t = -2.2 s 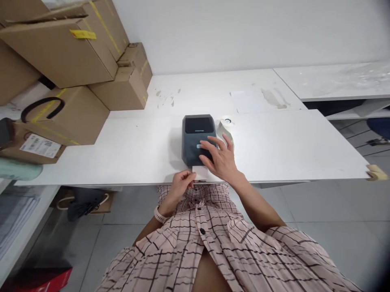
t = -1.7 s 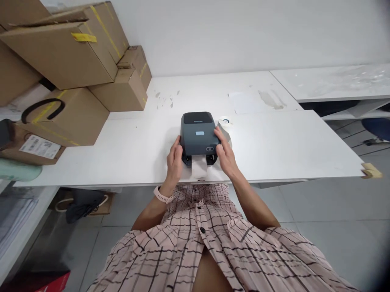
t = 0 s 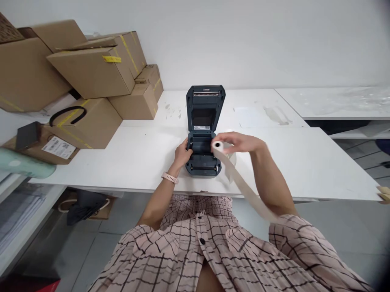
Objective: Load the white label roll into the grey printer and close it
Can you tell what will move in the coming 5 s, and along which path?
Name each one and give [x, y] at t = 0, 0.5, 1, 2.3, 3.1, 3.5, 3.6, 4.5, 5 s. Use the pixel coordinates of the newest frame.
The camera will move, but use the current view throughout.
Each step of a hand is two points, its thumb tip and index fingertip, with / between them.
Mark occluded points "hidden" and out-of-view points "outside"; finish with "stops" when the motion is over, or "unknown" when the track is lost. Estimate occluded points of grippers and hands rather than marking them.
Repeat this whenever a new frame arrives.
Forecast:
grey label printer: [204, 133] [204, 133] [204, 133] [204, 133] [204, 133] [204, 133] [204, 133] [204, 149] [204, 150]
small paper roll with black core: [218, 147] [245, 151] stops
large white label roll: [230, 137] [230, 137] [230, 137] [203, 146] stops
left hand: [191, 151]/[191, 138] [191, 151]/[188, 137] [191, 151]/[187, 137] [193, 151]/[190, 132] [194, 149]/[191, 136] [202, 170]/[186, 153] [202, 172]/[186, 155] [199, 160]/[194, 151] [200, 181]/[193, 178]
right hand: [223, 155]/[213, 148] [242, 155]/[242, 149] [237, 144]/[232, 131] [198, 155]/[195, 142] [196, 176]/[194, 159] [230, 110]/[226, 104] [235, 84]/[222, 86] [212, 158]/[221, 146] [213, 159]/[220, 147]

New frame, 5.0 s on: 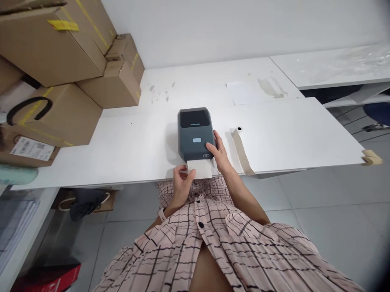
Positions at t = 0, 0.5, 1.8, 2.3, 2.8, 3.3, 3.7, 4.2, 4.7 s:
grey label printer: [196, 134] [196, 134] [196, 125] [194, 114] stops
small paper roll with black core: [238, 131] [238, 131] [238, 131] [238, 131] [238, 131] [238, 131] [238, 131] [238, 131] [226, 125]
large white label roll: [195, 131] [195, 131] [195, 131] [195, 131] [195, 130] [196, 127] [226, 113] [219, 119] [219, 119]
left hand: [195, 167]/[188, 164] [197, 171]/[193, 178] [171, 124]/[172, 111] [185, 93]/[172, 75] [185, 137]/[183, 130] [184, 139]/[184, 135] stops
right hand: [207, 143]/[214, 129] [203, 147]/[205, 129] [231, 108]/[215, 90] [215, 50]/[213, 33] [195, 136]/[182, 117] [201, 137]/[184, 111] [224, 117]/[218, 93] [238, 121]/[235, 107] [222, 131]/[213, 123]

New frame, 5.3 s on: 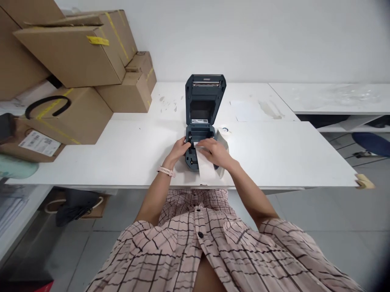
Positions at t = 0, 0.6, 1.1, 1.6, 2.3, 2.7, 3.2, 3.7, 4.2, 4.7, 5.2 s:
grey label printer: [202, 124] [202, 124] [202, 124] [202, 124] [201, 124] [202, 144] [203, 144] [204, 143] [204, 143] [204, 143] [205, 133]
left hand: [191, 146]/[193, 141] [194, 143]/[193, 140] [196, 142]/[194, 140] [196, 142]/[193, 140] [182, 152]/[186, 156] [180, 142]/[178, 136] [199, 151]/[193, 142] [199, 173]/[196, 177] [204, 177]/[201, 185] [185, 156]/[184, 148] [185, 116]/[187, 107]
right hand: [201, 150]/[195, 147] [200, 170]/[196, 162] [204, 181]/[194, 163] [205, 175]/[192, 164] [232, 68]/[212, 77] [215, 138]/[215, 124] [211, 150]/[222, 137] [211, 150]/[221, 136] [213, 152]/[220, 132] [205, 158]/[203, 142] [236, 120]/[229, 103]

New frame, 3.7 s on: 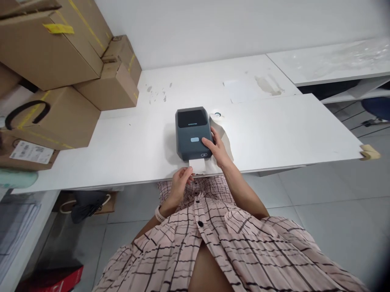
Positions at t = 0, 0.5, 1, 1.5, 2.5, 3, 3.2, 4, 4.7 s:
grey label printer: [194, 133] [194, 133] [194, 133] [193, 122] [191, 113] stops
small paper roll with black core: [193, 135] [193, 135] [193, 135] [193, 135] [193, 135] [194, 129] [254, 130] [236, 134] [236, 134]
large white label roll: [217, 118] [217, 118] [217, 118] [217, 118] [217, 118] [217, 118] [217, 118] [217, 118] [199, 117]
left hand: [192, 164]/[192, 168] [198, 168]/[196, 176] [176, 149]/[175, 141] [167, 107]/[170, 96] [185, 137]/[182, 122] [183, 137]/[173, 120] [183, 136]/[174, 120] [182, 137]/[175, 120] [183, 137]/[177, 118]
right hand: [204, 139]/[213, 123] [204, 142]/[209, 120] [196, 149]/[193, 132] [222, 104]/[216, 85] [197, 135]/[192, 135] [201, 136]/[195, 131] [245, 140]/[237, 131] [238, 127]/[233, 114] [203, 127]/[195, 114]

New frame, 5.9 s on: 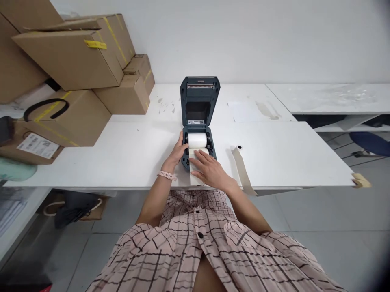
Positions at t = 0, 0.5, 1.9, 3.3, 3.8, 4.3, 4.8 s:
grey label printer: [199, 125] [199, 125] [199, 144] [200, 144] [199, 144] [201, 139] [198, 126]

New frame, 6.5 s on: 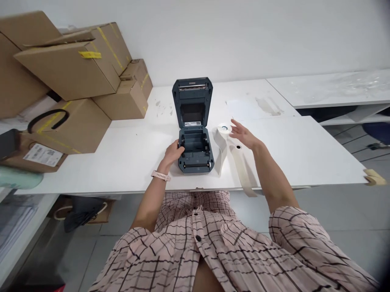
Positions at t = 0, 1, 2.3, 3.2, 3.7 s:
grey label printer: [194, 127] [194, 127] [194, 127] [196, 145] [196, 147]
small paper roll with black core: [237, 149] [193, 148] [195, 148] hidden hidden
right hand: [230, 136]/[231, 121] [194, 150]/[186, 145] [200, 184]/[189, 166] [214, 134]/[201, 130] [204, 156]/[213, 143]

